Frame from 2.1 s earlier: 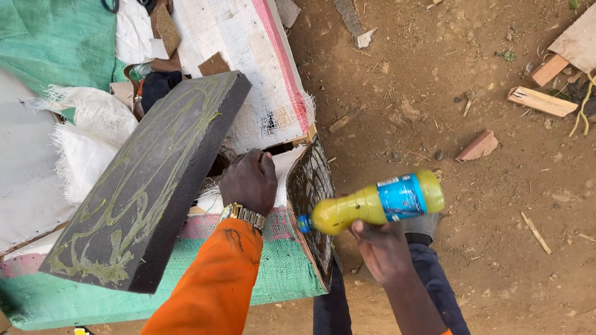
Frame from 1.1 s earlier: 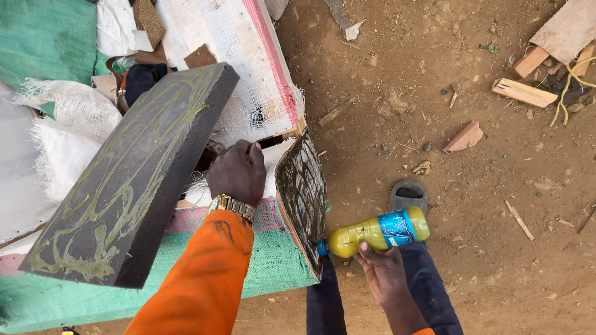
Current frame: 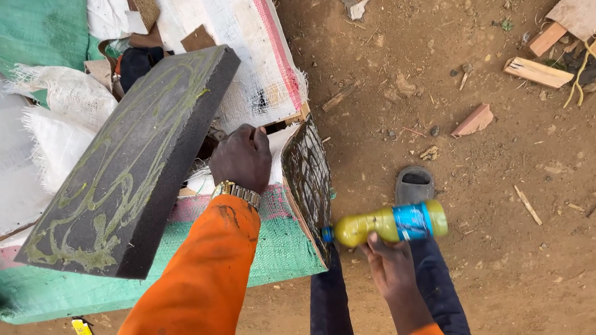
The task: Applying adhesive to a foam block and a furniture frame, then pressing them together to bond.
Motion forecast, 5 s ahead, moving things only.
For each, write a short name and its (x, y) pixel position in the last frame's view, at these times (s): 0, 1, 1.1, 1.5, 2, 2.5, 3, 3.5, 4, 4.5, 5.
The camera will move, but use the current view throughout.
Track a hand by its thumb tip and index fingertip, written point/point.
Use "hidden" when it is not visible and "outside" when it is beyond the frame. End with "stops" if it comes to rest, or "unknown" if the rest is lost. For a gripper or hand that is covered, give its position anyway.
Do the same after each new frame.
yellow glue bottle with blue cap: (387, 225) (366, 168) (366, 164) (358, 133) (360, 131) (362, 134) (359, 128) (359, 126) (333, 104) (312, 82) (299, 67)
left hand: (260, 129)/(255, 147) (261, 130)/(257, 144) (261, 131)/(258, 145) (262, 129)/(260, 142) (265, 127)/(263, 138) (267, 128)/(264, 138) (271, 127)/(268, 139) (272, 125)/(269, 137) (265, 125)/(263, 138) (265, 128)/(261, 136) (262, 130)/(259, 138)
right hand: (371, 237)/(377, 225) (353, 171)/(361, 167) (350, 167)/(358, 162) (344, 137)/(355, 137) (345, 135)/(357, 132) (347, 139)/(359, 140) (346, 128)/(356, 132) (347, 128)/(354, 129) (337, 92)/(333, 106) (320, 71)/(319, 86) (314, 66)/(318, 68)

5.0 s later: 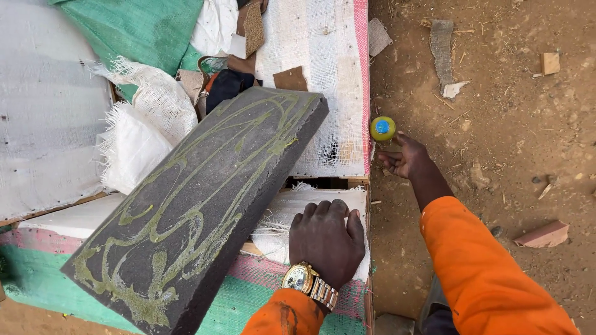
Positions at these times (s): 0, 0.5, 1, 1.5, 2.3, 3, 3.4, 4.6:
dark grey foam block: (196, 207) (196, 207) (196, 207) (196, 207) (198, 206) hidden outside (429, 286)
left hand: (355, 216)/(344, 218) (353, 216)/(343, 219) (352, 216)/(343, 219) (318, 282)/(325, 259) (68, 269)/(86, 264) unknown
right hand: (397, 135)/(397, 136) (403, 140)/(401, 127) (438, 245)/(428, 214) outside/(354, 324) outside/(221, 286) unknown

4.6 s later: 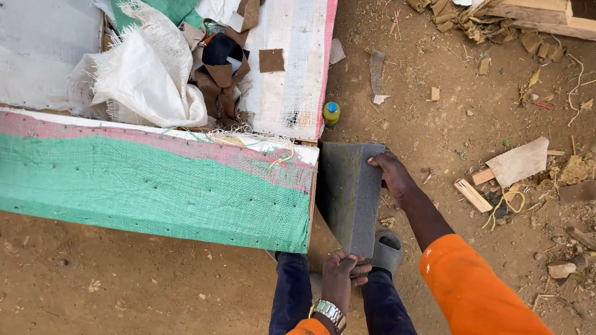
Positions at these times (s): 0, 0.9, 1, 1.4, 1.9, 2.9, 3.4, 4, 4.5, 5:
dark grey foam block: (352, 195) (332, 201) (330, 202) (327, 204) (328, 205) (325, 198) (326, 197) (325, 184) stops
left hand: (354, 253)/(357, 256) (324, 254)/(329, 257) (320, 255)/(324, 259) (314, 256)/(321, 259) (317, 259)/(321, 264) (324, 155)/(311, 128) (315, 125)/(314, 116) (319, 127)/(311, 137) (332, 130)/(325, 143) (340, 141)/(332, 134)
right hand: (372, 160)/(375, 159) (338, 161)/(336, 150) (335, 163)/(329, 149) (332, 165)/(327, 152) (333, 167)/(329, 151) (409, 185)/(404, 182) (346, 182)/(324, 192) (405, 182)/(400, 187) (355, 129)/(355, 136) (328, 147)/(328, 143)

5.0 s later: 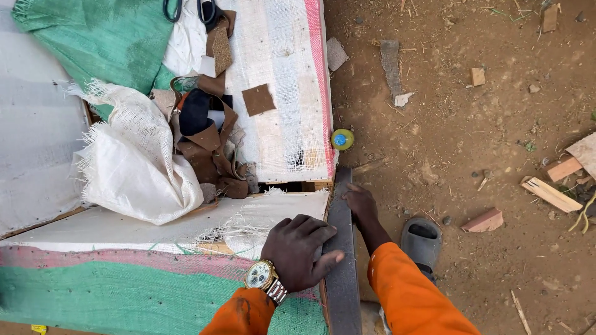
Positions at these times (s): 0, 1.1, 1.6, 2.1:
left hand: (344, 254)/(335, 231) (341, 250)/(324, 239) stops
right hand: (345, 196)/(345, 185) (361, 233)/(343, 236) unknown

